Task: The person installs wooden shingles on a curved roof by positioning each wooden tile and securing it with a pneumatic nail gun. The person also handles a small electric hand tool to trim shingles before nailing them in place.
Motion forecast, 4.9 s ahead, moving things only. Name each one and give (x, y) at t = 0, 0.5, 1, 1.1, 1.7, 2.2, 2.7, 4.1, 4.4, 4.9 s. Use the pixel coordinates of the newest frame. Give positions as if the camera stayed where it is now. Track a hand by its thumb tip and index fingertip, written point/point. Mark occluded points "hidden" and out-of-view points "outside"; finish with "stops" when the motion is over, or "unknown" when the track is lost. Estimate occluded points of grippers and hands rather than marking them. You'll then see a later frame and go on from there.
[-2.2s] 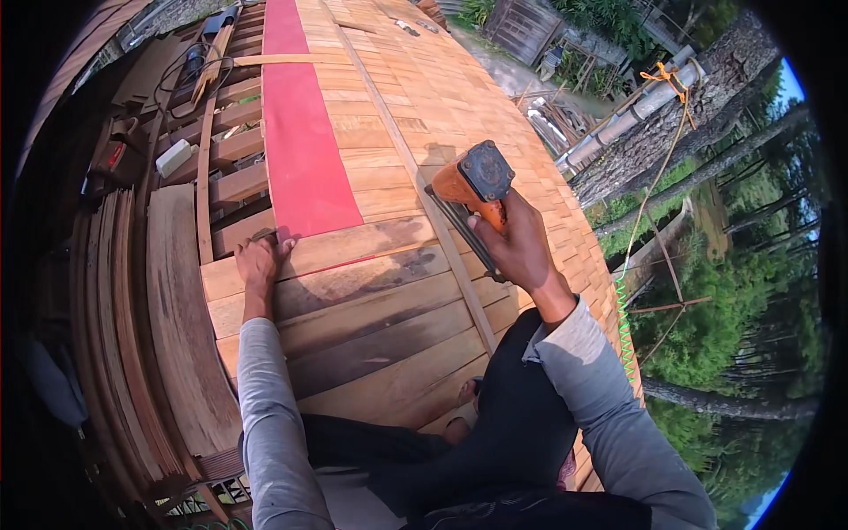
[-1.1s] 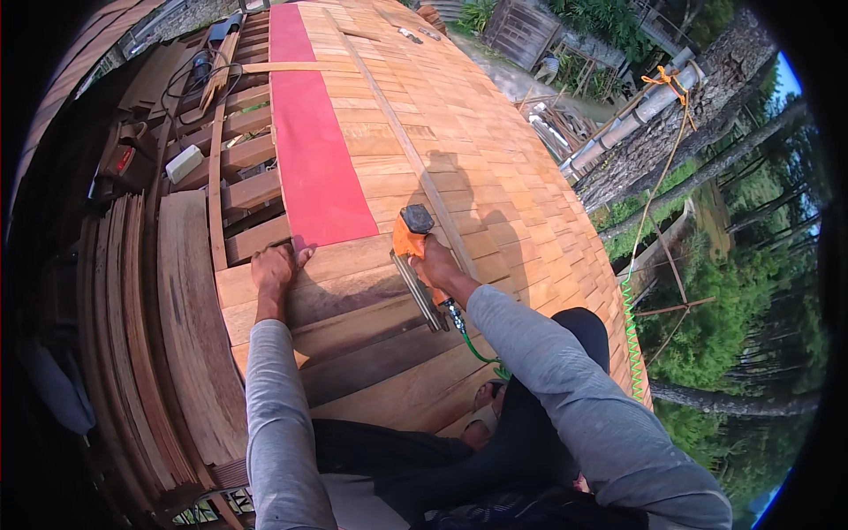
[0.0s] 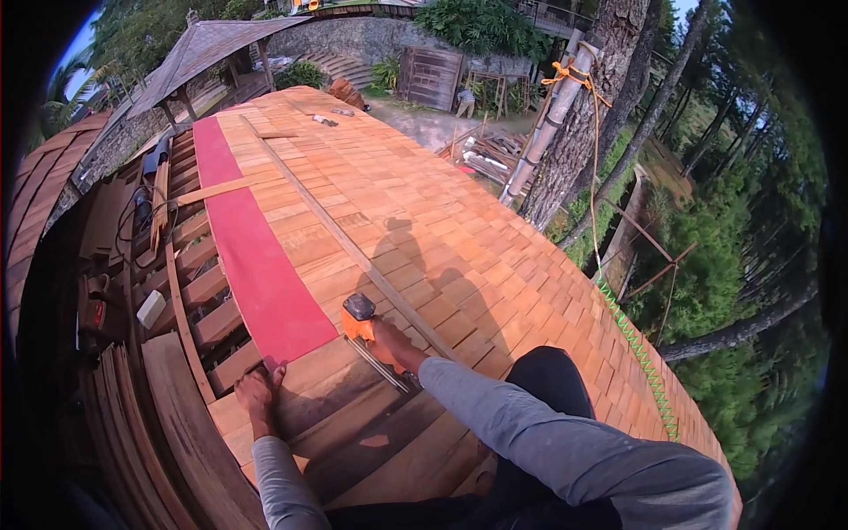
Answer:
orange pneumatic nail gun: (363, 327) (358, 320) (274, 371) (248, 380) (240, 390) (224, 382) (217, 400) (418, 352) (409, 359) (436, 363)
pale wooden shingle: (189, 431) (189, 431) (189, 431) (189, 431) (189, 431) (189, 431) (189, 431) (189, 431) (189, 431) (210, 434)
left hand: (284, 370)/(265, 376) (308, 413)/(293, 402) (355, 473)/(360, 471) (343, 483)/(350, 479) (336, 496)/(343, 489) (283, 506)/(307, 488) (246, 485)/(275, 472) (325, 432)/(311, 428) (202, 435)/(179, 445) (247, 445)/(209, 443)
right hand: (368, 342)/(371, 324) (375, 337)/(373, 322) (285, 390)/(278, 370) (260, 399)/(252, 380) (251, 409)/(246, 394) (237, 400)/(232, 380) (249, 411)/(234, 389) (459, 358)/(443, 348) (454, 363)/(428, 351) (484, 362)/(456, 353)

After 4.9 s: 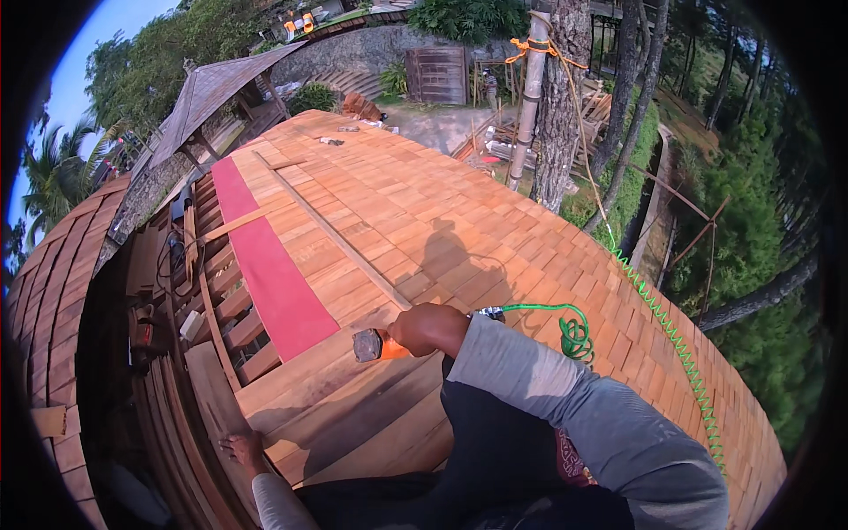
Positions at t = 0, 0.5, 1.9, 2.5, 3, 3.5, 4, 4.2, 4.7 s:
pale wooden shingle: (221, 421) (202, 411) (230, 363) (233, 372) (249, 350) (248, 412) (274, 406) (270, 409) (268, 401)
left hand: (258, 435)/(227, 436) (201, 429)/(198, 429) (222, 396)/(221, 404) (228, 391)/(230, 400) (238, 397)/(232, 406) (249, 397)/(247, 408) (254, 402)/(250, 419) (252, 405)/(246, 420) (269, 405)/(247, 410)
right hand: (420, 343)/(399, 337) (415, 341)/(407, 339) (397, 349)/(387, 344) (389, 347)/(392, 342) (388, 352)/(387, 348) (409, 357)/(399, 348) (413, 351)/(403, 349) (408, 352)/(398, 350) (405, 348)/(395, 345)

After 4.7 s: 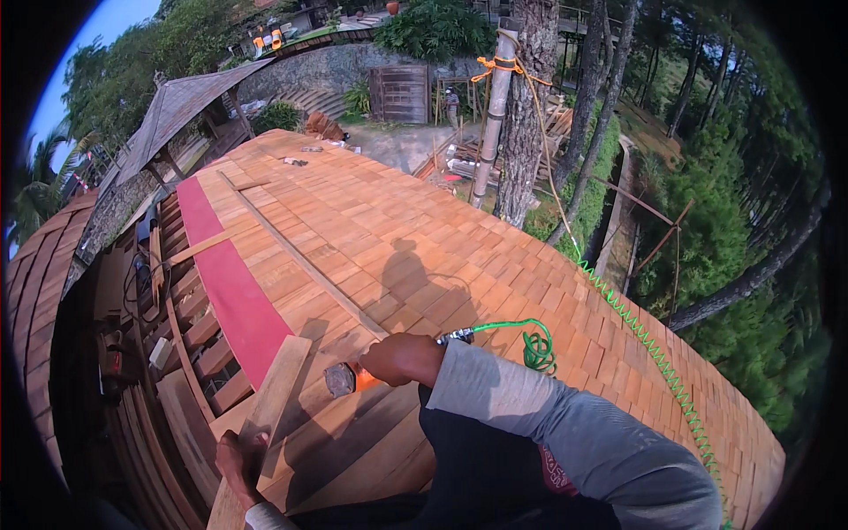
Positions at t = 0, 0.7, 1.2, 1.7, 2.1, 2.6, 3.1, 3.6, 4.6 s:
orange pneumatic nail gun: (350, 379) (353, 379) (383, 334) (400, 302) (418, 292) (388, 294) (385, 293) (361, 290) (325, 323)
pale wooden shingle: (258, 431) (175, 342) (238, 387) (273, 367) (270, 356) (281, 367) (281, 371) (284, 377) (288, 380)
left hand: (258, 434)/(236, 440) (182, 337)/(157, 333) (237, 374)/(222, 383) (275, 359)/(258, 366) (268, 349)/(255, 355) (281, 360)/(271, 362) (279, 359)/(271, 362) (284, 364)/(276, 368) (290, 370)/(276, 368)
right hand: (390, 372)/(381, 370) (378, 375)/(375, 368) (407, 336)/(399, 327) (419, 315)/(412, 297) (430, 306)/(424, 285) (400, 304)/(393, 285) (399, 305)/(392, 284) (375, 301)/(367, 282) (330, 332)/(336, 321)

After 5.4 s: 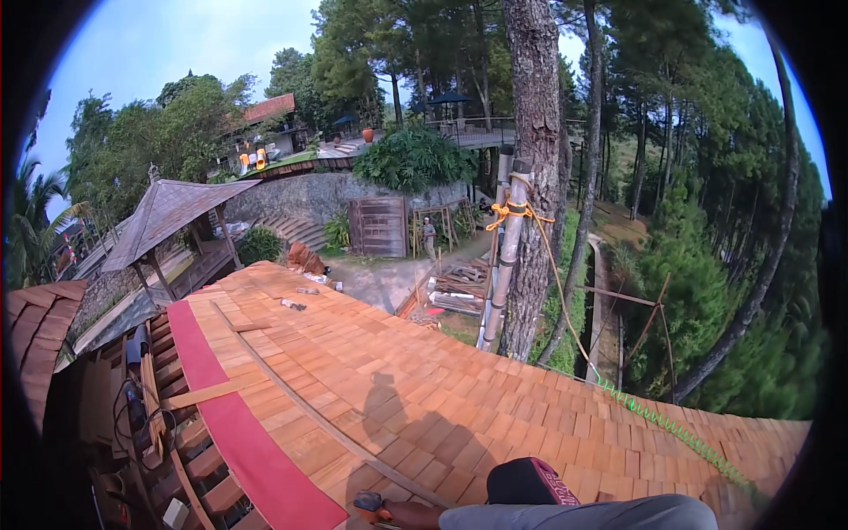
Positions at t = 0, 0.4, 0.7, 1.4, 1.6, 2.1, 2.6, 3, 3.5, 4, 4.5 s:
orange pneumatic nail gun: (372, 506) (375, 506) (389, 510) (385, 511) (390, 517) (394, 512) (386, 500) (295, 523) outside outside outside
pale wooden shingle: outside outside outside outside outside outside outside (360, 529) outside stops
right hand: (381, 523)/(380, 521) (399, 516)/(392, 506) (403, 522)/(395, 506) (398, 525)/(389, 511) (396, 528)/(388, 516) (401, 523)/(397, 510) (397, 510)/(391, 501) outside/(302, 526) outside outside outside

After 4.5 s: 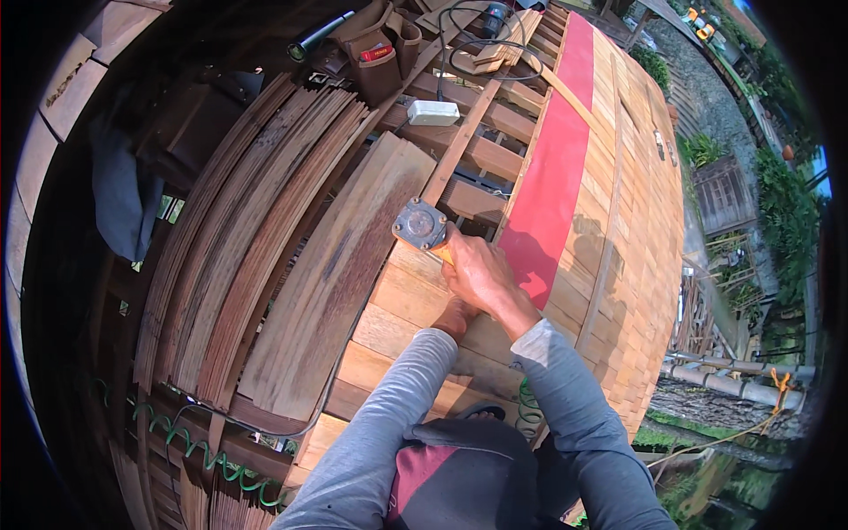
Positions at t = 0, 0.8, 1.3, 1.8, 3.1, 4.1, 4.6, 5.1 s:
orange pneumatic nail gun: (425, 232) (576, 385) (571, 398) (583, 400) (614, 375) (594, 363) (568, 326) (567, 328)
wooden shingle with reddish streak: (331, 272) (333, 272) (342, 263) (355, 195) (502, 277) (497, 276) stops
left hand: (488, 294)/(483, 270) (348, 317)/(317, 289) (333, 306)/(319, 283) (323, 221)/(314, 206) (501, 262)/(499, 248) stops
right hand: (452, 264)/(450, 232) (567, 401)/(582, 385) (562, 417)/(582, 396) (572, 421)/(590, 403) (601, 387)/(610, 384) (582, 367)/(589, 363) (560, 339)/(570, 332) (555, 340)/(568, 330)

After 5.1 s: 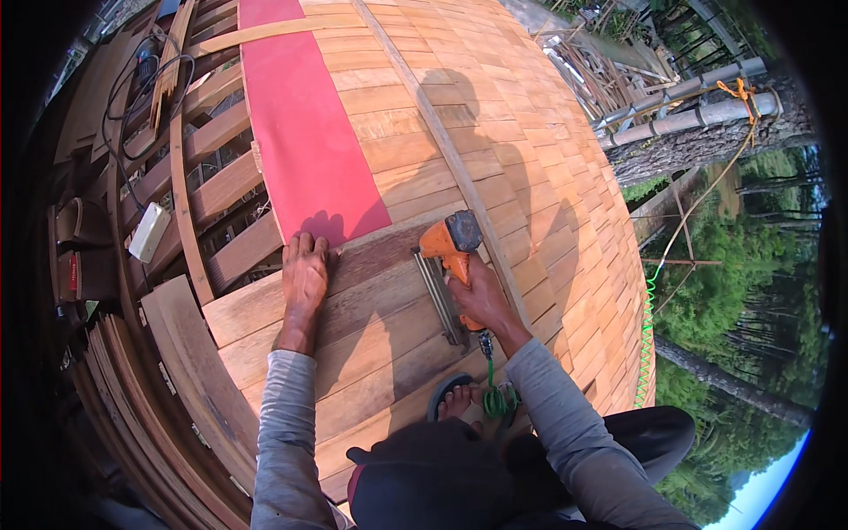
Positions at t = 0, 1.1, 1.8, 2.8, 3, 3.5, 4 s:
orange pneumatic nail gun: (452, 252) (429, 213) (213, 292) (529, 272) (529, 269) (531, 222) (561, 195)
wooden shingle with gray streak: (196, 384) (196, 384) (196, 384) (233, 377) (226, 383) (195, 391) (225, 251)
left hand: (335, 253)/(321, 247) (372, 271)/(335, 246) (391, 283)/(364, 265) (274, 438)/(240, 443) (269, 440)/(234, 444) (209, 453)/(197, 455) (223, 246)/(205, 257)
right hand: (449, 278)/(455, 250) (432, 239)/(429, 207) (248, 301)/(229, 278) (538, 304)/(539, 270) (538, 304)/(539, 267) (537, 260)/(539, 223) (565, 225)/(571, 203)

